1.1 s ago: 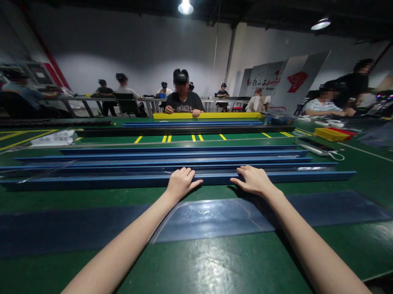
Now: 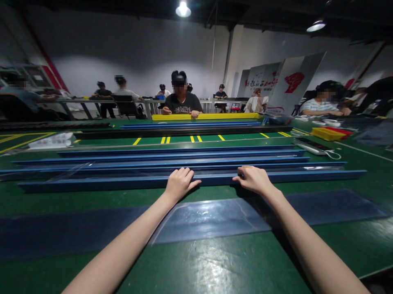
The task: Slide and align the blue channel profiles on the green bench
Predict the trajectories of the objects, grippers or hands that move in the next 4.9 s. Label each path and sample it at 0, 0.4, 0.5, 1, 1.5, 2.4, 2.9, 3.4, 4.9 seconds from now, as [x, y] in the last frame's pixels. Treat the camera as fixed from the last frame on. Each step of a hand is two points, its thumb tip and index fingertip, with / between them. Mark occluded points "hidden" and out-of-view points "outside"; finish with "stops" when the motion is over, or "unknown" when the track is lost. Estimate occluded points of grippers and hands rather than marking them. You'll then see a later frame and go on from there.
long blue channel profile: [194, 177] [195, 178] [195, 178] [196, 177] [207, 177] stops
right hand: [234, 177]/[240, 179] [232, 178]/[235, 176] [227, 179]/[231, 176] [224, 178]/[231, 178] [231, 177]/[237, 178] stops

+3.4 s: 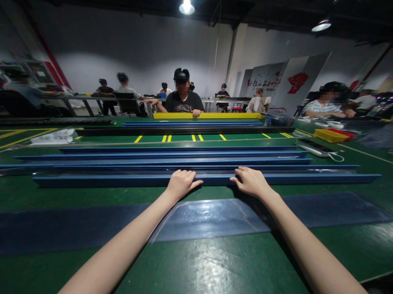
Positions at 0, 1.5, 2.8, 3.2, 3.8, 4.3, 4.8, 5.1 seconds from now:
long blue channel profile: [209, 177] [209, 177] [210, 177] [209, 177] [209, 177] [208, 177] [221, 177] [223, 177]
right hand: [232, 178]/[237, 178] [232, 178]/[237, 178] [222, 181]/[228, 178] [223, 181]/[228, 180] [224, 181]/[228, 179] [225, 180]/[229, 179] [235, 179]/[238, 178] [224, 182]/[228, 178]

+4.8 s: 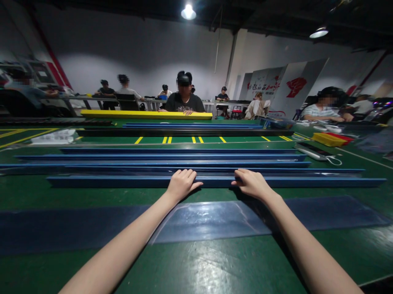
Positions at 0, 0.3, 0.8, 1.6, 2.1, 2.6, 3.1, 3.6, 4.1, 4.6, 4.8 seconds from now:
right hand: [235, 181]/[238, 181] [224, 184]/[228, 180] [224, 180]/[229, 181] stops

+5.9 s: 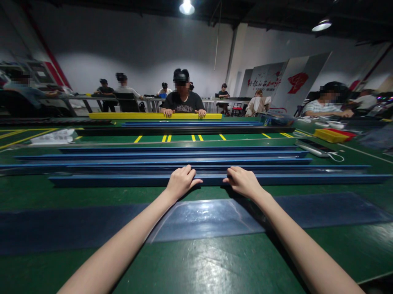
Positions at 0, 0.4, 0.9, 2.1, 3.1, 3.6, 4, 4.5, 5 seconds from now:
long blue channel profile: [223, 176] [224, 176] [225, 177] [224, 176] [237, 177] [238, 177] [249, 177] stops
right hand: [225, 179]/[230, 178] [225, 178]/[230, 178] [226, 178]/[230, 178] [227, 178]/[231, 178] [226, 178]/[233, 177] [223, 177]/[228, 177] [233, 176]/[238, 177] [229, 179]/[233, 179] [227, 180]/[231, 180]

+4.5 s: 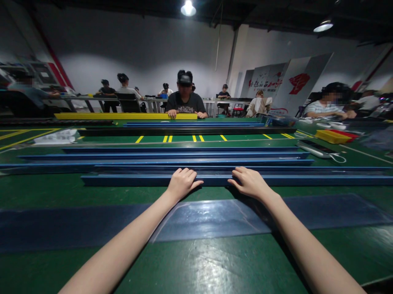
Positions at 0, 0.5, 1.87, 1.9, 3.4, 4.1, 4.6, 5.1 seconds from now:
long blue channel profile: [251, 177] [250, 178] [251, 177] [251, 177] [246, 178] [243, 178] [244, 177] [240, 177]
left hand: [203, 182]/[193, 180] [203, 182]/[193, 180] [203, 182]/[193, 178] [203, 182]/[193, 178] [198, 175]/[190, 176] [183, 176]/[175, 178] [170, 181]/[163, 178] [169, 181]/[162, 177]
right hand: [230, 180]/[234, 180] [228, 181]/[232, 181] [227, 181]/[231, 180] [227, 181]/[231, 180] [222, 181]/[226, 180] [199, 182]/[203, 179] [192, 180]/[194, 179] [192, 182]/[195, 179]

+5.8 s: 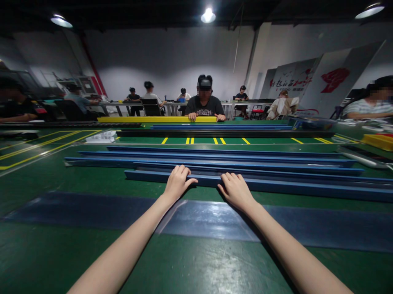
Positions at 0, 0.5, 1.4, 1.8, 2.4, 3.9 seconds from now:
long blue channel profile: [271, 182] [271, 182] [286, 186] [290, 187] [289, 187] [287, 187]
right hand: [219, 184]/[221, 181] [219, 184]/[222, 181] [246, 185]/[242, 188] [240, 186]/[244, 187] [234, 186]/[241, 186] [231, 186]/[236, 184]

